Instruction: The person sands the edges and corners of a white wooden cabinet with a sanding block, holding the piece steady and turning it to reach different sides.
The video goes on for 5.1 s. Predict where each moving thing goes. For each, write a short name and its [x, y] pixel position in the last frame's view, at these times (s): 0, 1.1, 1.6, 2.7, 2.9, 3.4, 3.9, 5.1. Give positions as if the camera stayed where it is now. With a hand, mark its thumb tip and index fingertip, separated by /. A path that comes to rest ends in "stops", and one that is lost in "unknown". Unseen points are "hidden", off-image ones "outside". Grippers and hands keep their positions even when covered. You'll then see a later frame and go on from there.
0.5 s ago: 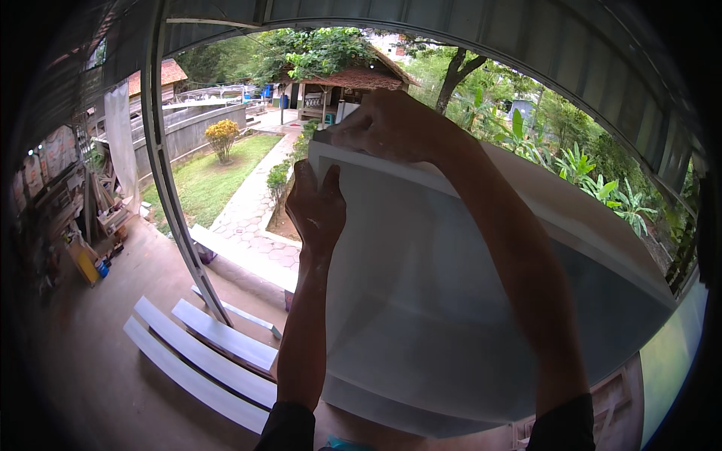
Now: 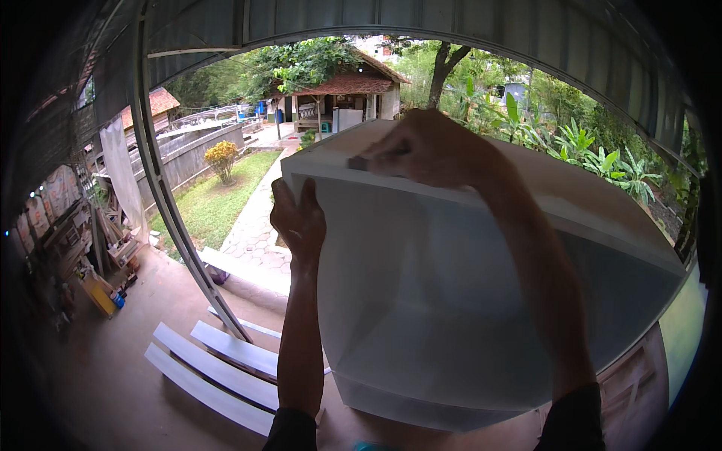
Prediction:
dark sanding block: [370, 160] [560, 210] [457, 171] [671, 248] [641, 235] [697, 284] [665, 346] [566, 368]
left hand: [309, 182]/[297, 181] [290, 182]/[277, 186] [281, 172]/[265, 171] [267, 170]/[254, 169] [265, 169]/[249, 168] [336, 182]/[322, 143] [635, 252]/[628, 239] [256, 160]/[274, 148]
right hand: [381, 169]/[375, 160] [557, 223]/[547, 202] [485, 191]/[468, 176] [663, 244]/[659, 242] [649, 241]/[645, 235] [696, 284]/[696, 281] [674, 351]/[675, 334] [573, 374]/[569, 364]

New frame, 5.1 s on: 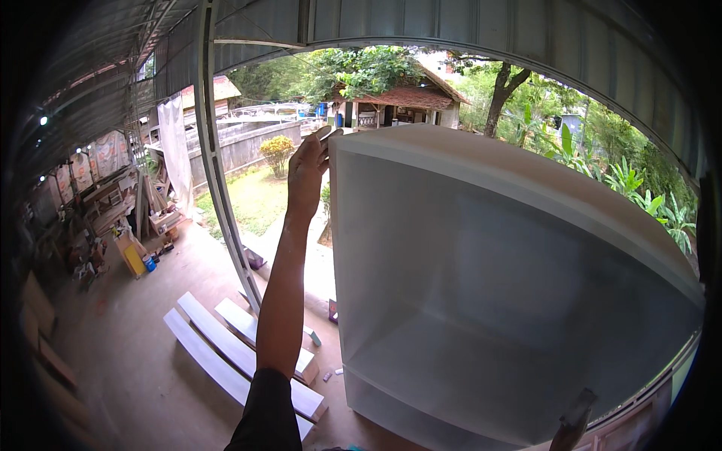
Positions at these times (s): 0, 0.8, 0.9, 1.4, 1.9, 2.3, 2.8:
dark sanding block: [580, 407] [539, 410] [537, 411] [524, 407] [524, 448] outside [510, 442]
left hand: [314, 136]/[332, 131] [352, 184]/[345, 187] [354, 185]/[344, 192] [350, 176]/[337, 184] [355, 160]/[322, 135] [405, 135]/[407, 110] [399, 128]/[396, 109]
right hand: [586, 414]/[584, 404] [545, 412]/[552, 399] [547, 412]/[548, 402] [534, 411]/[536, 398] [533, 447]/[535, 437] outside/[534, 450] [520, 441]/[520, 434]

